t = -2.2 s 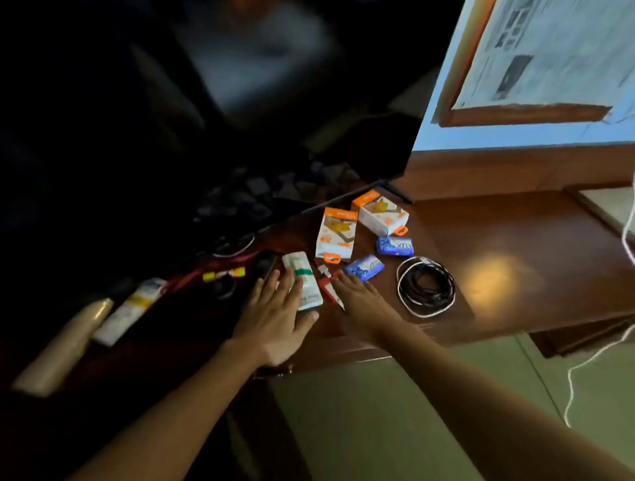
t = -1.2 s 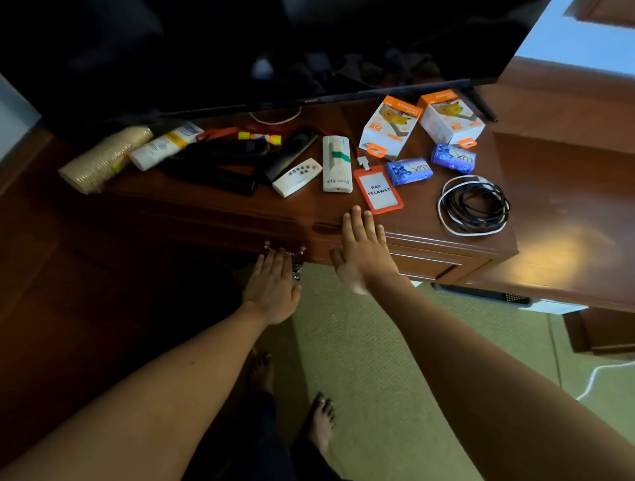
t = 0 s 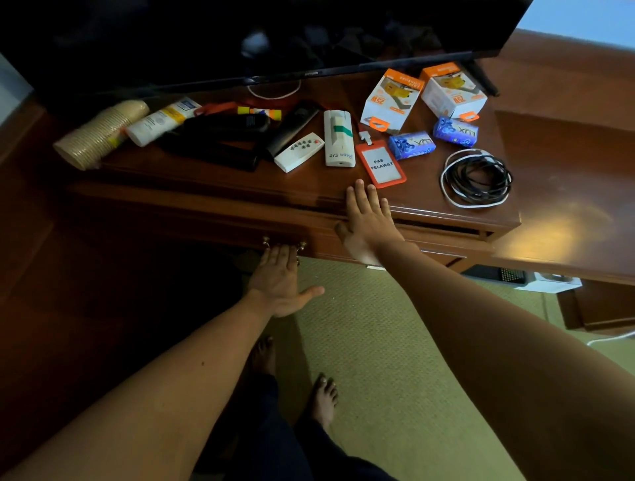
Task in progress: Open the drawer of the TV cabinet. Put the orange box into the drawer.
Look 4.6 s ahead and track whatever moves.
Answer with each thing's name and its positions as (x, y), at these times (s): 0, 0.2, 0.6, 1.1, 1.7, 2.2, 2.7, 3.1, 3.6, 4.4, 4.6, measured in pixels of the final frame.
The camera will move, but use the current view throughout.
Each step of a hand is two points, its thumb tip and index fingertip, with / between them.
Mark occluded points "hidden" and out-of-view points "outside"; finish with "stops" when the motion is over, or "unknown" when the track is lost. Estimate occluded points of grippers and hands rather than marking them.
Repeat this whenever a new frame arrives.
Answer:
wooden drawer: (283, 226) (280, 227) (274, 239) (264, 261) (263, 268) (264, 271) (359, 252) stops
orange and white charger box: (392, 100) (392, 100) (392, 100) (392, 100) (392, 100) (392, 100) (392, 100) (392, 100) (392, 100) (407, 102) (417, 100)
left hand: (323, 286)/(291, 244) (320, 304)/(288, 259) (316, 345)/(283, 294) (313, 392)/(278, 334) (306, 425)/(273, 360) (302, 438)/(273, 371) (327, 357)/(322, 316) (361, 226)/(355, 188) (394, 146)/(386, 123) (423, 93)/(405, 85) (418, 94)/(407, 83)
right hand: (337, 220)/(351, 185) (337, 220)/(351, 185) (335, 222)/(353, 188) (334, 225)/(353, 192) (337, 231)/(356, 199) (336, 230)/(356, 200) (346, 232)/(356, 210) (388, 204)/(386, 183) (431, 139)/(438, 137) (459, 106)/(470, 85) (477, 116)/(474, 85)

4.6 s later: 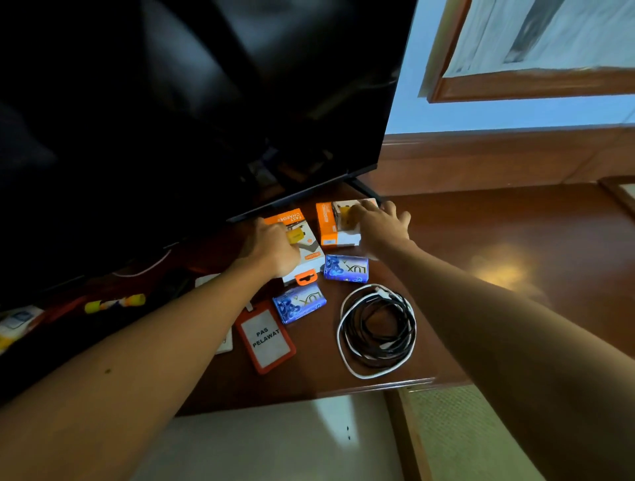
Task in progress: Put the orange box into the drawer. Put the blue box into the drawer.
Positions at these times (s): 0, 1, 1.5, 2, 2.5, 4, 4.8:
orange and white charger box: (297, 244) (286, 246) (289, 245) (280, 405) outside outside outside
orange and white charger box: (344, 221) (346, 214) (345, 235) (362, 424) outside outside outside
left hand: (291, 247)/(281, 231) (297, 254)/(274, 212) (307, 249)/(267, 219) (305, 443)/(248, 383) outside outside (311, 329)/(306, 298)
right hand: (366, 245)/(354, 213) (321, 220)/(351, 198) (317, 227)/(360, 208) (337, 441)/(394, 379) outside outside (329, 320)/(341, 295)

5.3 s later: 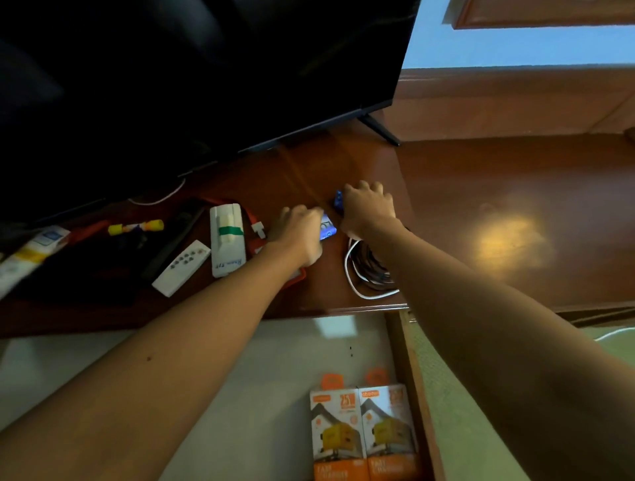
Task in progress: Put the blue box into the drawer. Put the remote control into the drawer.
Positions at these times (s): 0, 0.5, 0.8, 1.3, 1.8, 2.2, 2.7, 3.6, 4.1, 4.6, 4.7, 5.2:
blue Lux soap box: (321, 228) (287, 261) (256, 356) (260, 425) (273, 448) (293, 458) stops
blue Lux soap box: (342, 200) (324, 240) (303, 343) (283, 386) (286, 379) (287, 382) (290, 397) (284, 402) stops
small white remote: (182, 268) (182, 268) (182, 268) (182, 268) (182, 268) (182, 268) (182, 268) (182, 268) (187, 258) (189, 257) (186, 259) (159, 333)
white remote with green tape: (227, 239) (227, 239) (227, 239) (227, 239) (227, 239) (227, 239) (227, 239) (227, 239) (211, 237) (224, 239) (222, 240) (198, 302)
left hand: (316, 239)/(317, 209) (297, 278)/(284, 251) (266, 378)/(256, 339) (269, 449)/(260, 394) (273, 447)/(269, 429) (284, 466)/(298, 423) (273, 460)/(278, 449) (230, 404)/(237, 391) (186, 274)/(182, 252) (188, 269)/(183, 257) (187, 274)/(180, 263) (164, 351)/(159, 326)
right hand: (343, 219)/(347, 193) (316, 257)/(339, 233) (288, 356)/(320, 337) (271, 398)/(290, 376) (276, 380)/(299, 358) (276, 384)/(301, 362) (289, 394)/(297, 372) (252, 381)/(257, 355) (197, 238)/(218, 221) (214, 238)/(233, 210) (210, 237)/(230, 211) (175, 296)/(217, 264)

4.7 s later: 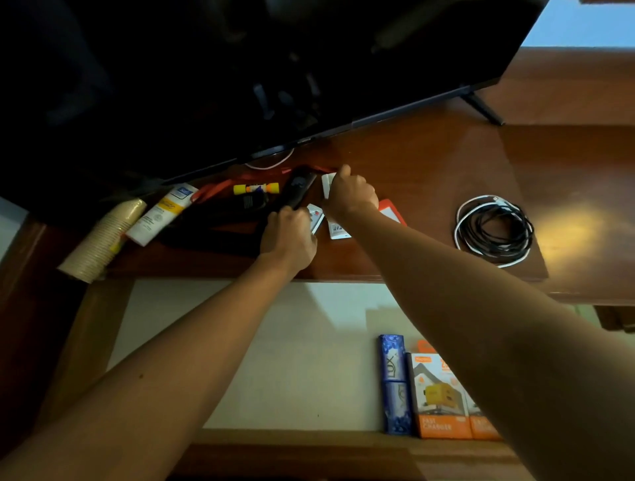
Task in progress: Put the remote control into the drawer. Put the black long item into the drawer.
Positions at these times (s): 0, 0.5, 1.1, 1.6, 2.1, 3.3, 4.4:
small white remote: (311, 220) (293, 283) (305, 371) (311, 375) (327, 400) (343, 412) (316, 414)
white remote with green tape: (335, 206) (336, 257) (342, 392) (351, 393) (361, 401) (368, 407) (329, 419)
left hand: (311, 233)/(303, 223) (298, 299)/(288, 277) (314, 385)/(309, 345) (326, 383)/(312, 350) (330, 385)/(324, 362) (341, 387)/(340, 370) (229, 251)/(232, 228)
right hand: (323, 202)/(342, 180) (313, 249)/(347, 225) (327, 385)/(354, 349) (342, 384)/(355, 352) (355, 358)/(364, 344) (361, 363)/(363, 347) (268, 219)/(279, 211)

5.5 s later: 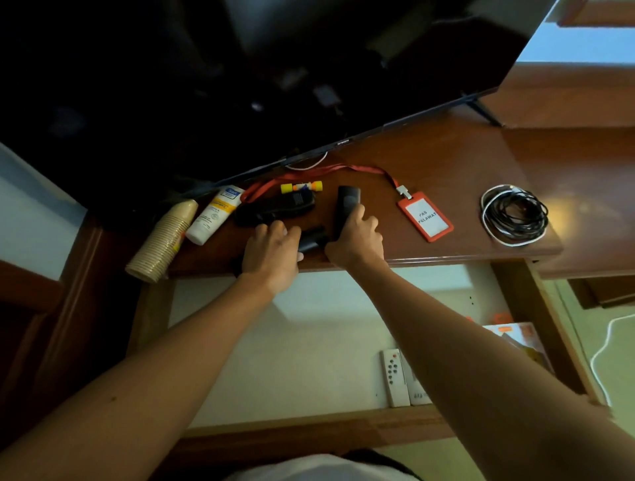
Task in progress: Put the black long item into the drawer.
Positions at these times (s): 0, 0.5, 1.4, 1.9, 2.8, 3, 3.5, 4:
slim black remote: (290, 247) (316, 296) (314, 360) (314, 362) (325, 361) (335, 359) (346, 359) (350, 359)
wide black remote: (345, 213) (356, 279) (356, 349) (356, 353) (365, 358) (372, 361) (375, 364) (377, 367)
left hand: (299, 251)/(294, 233) (326, 307)/(309, 290) (329, 346)/(305, 334) (330, 350)/(307, 336) (335, 366)/(314, 350) (344, 365)/(323, 349) (354, 367)/(335, 348) (359, 370)/(340, 347)
right hand: (327, 248)/(353, 208) (345, 320)/(363, 281) (351, 387)/(360, 337) (354, 371)/(359, 339) (351, 347)/(355, 317) (357, 352)/(360, 320) (363, 355)/(365, 322) (369, 356)/(364, 314)

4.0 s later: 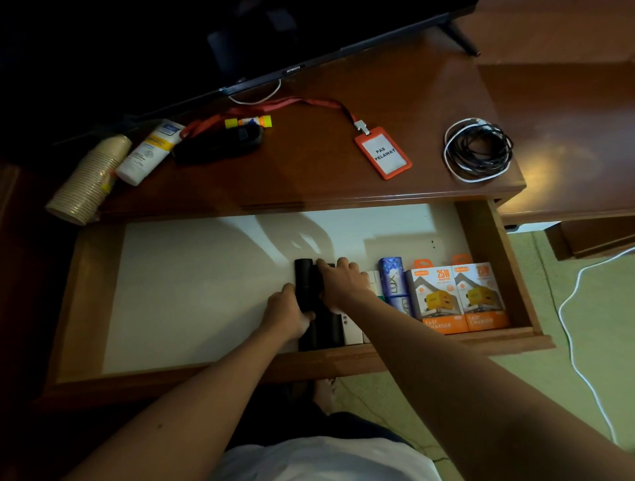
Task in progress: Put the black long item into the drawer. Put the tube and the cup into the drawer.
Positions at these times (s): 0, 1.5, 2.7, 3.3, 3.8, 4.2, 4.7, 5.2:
slim black remote: (306, 303) (289, 313) stops
wide black remote: (328, 307) (296, 311) stops
black oblong case: (218, 143) (220, 139) (232, 147) (239, 164) (270, 250) (279, 308) (282, 309) (284, 309)
white and yellow tube: (150, 153) (151, 142) (161, 158) (171, 174) (225, 249) (244, 302) (257, 306) (262, 313)
left hand: (314, 313)/(297, 293) (154, 169)/(140, 141) (161, 176)/(148, 158) (178, 188)/(158, 168) (231, 275)/(214, 253) (259, 321)/(236, 300) (269, 320)/(249, 299) (269, 328)/(254, 304)
right hand: (324, 299)/(321, 260) (177, 165)/(180, 126) (198, 176)/(203, 147) (228, 183)/(241, 151) (259, 272)/(273, 214) (264, 326)/(274, 272) (274, 303)/(285, 268) (273, 304)/(284, 270)

